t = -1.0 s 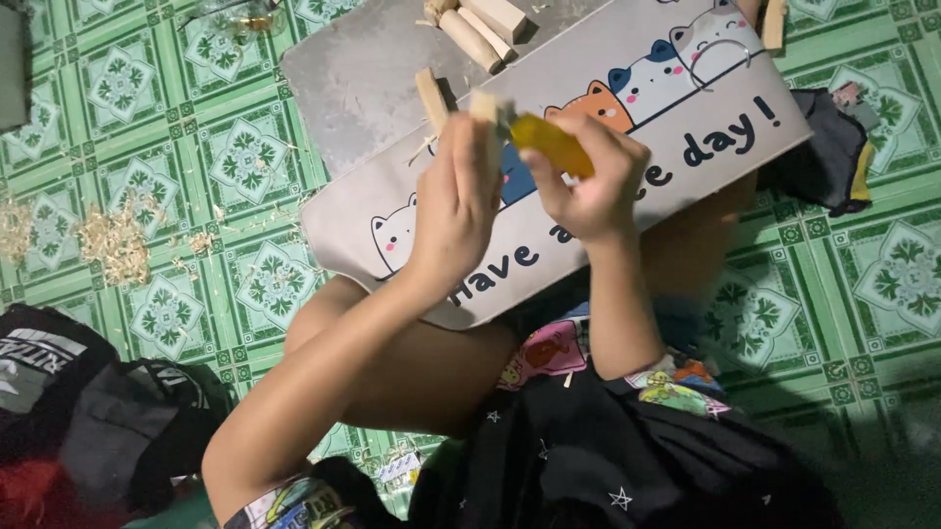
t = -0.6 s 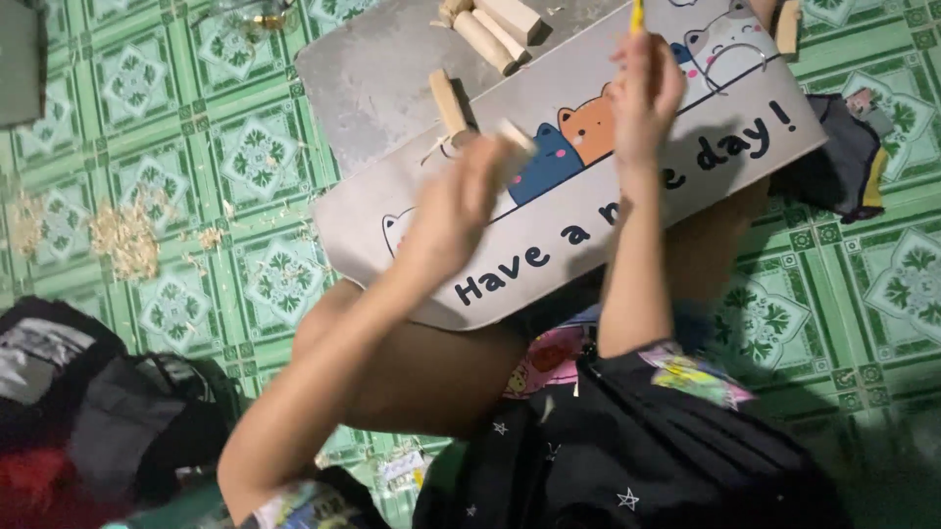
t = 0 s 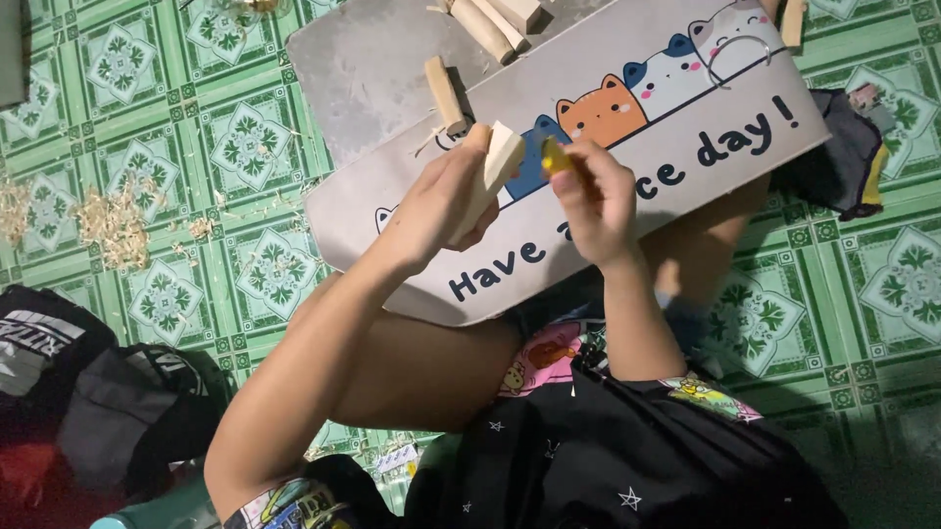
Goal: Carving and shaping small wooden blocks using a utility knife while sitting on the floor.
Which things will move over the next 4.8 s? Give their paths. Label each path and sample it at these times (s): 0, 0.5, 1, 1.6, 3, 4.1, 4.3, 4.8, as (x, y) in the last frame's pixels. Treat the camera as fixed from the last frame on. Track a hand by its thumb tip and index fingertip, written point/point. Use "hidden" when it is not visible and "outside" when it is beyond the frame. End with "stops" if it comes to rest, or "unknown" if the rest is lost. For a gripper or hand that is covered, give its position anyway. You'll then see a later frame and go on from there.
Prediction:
pale carved wooden block: (490, 176) (500, 171) (537, 221) (505, 174) (550, 226) (529, 194) (546, 226) (527, 190)
yellow utility knife: (556, 159) (562, 169) (640, 80) (564, 176) (657, 165) (600, 192) (702, 152) (562, 237)
left hand: (479, 135)/(505, 175) (482, 133)/(514, 183) (534, 185)/(530, 234) (489, 135)/(511, 191) (523, 207)/(574, 200) (530, 227)/(507, 164) (514, 203)/(558, 214) (489, 172)/(537, 160)
right hand: (557, 167)/(546, 177) (536, 172)/(558, 158) (637, 88)/(628, 105) (536, 176)/(555, 171) (646, 172)/(647, 160) (599, 192)/(610, 193) (701, 160)/(688, 175) (541, 251)/(560, 227)

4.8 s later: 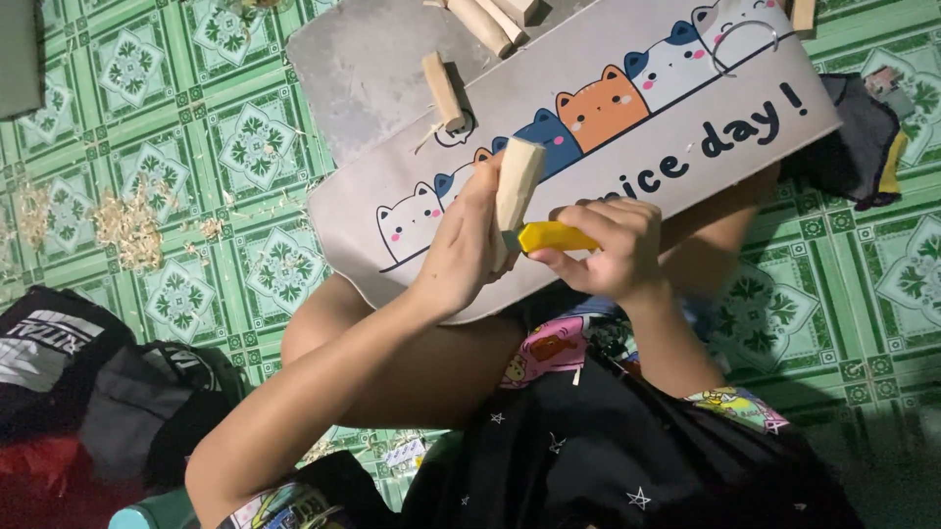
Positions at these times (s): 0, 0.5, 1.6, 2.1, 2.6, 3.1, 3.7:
pale carved wooden block: (516, 191) (534, 215) (568, 272) (475, 171) (513, 169) (550, 109) (527, 113)
yellow utility knife: (556, 237) (614, 186) (698, 110) (580, 165) (552, 135) (638, 67) (636, 49)
left hand: (475, 175)/(527, 159) (511, 205)/(541, 176) (540, 257)/(583, 244) (493, 217)/(486, 167) (517, 206)/(515, 181) (542, 86)/(575, 69) (512, 83)/(544, 54)
right hand: (534, 252)/(554, 226) (600, 214)/(604, 177) (685, 101)/(678, 124) (551, 176)/(563, 171) (531, 147)/(519, 142) (628, 78)/(618, 68) (629, 71)/(615, 71)

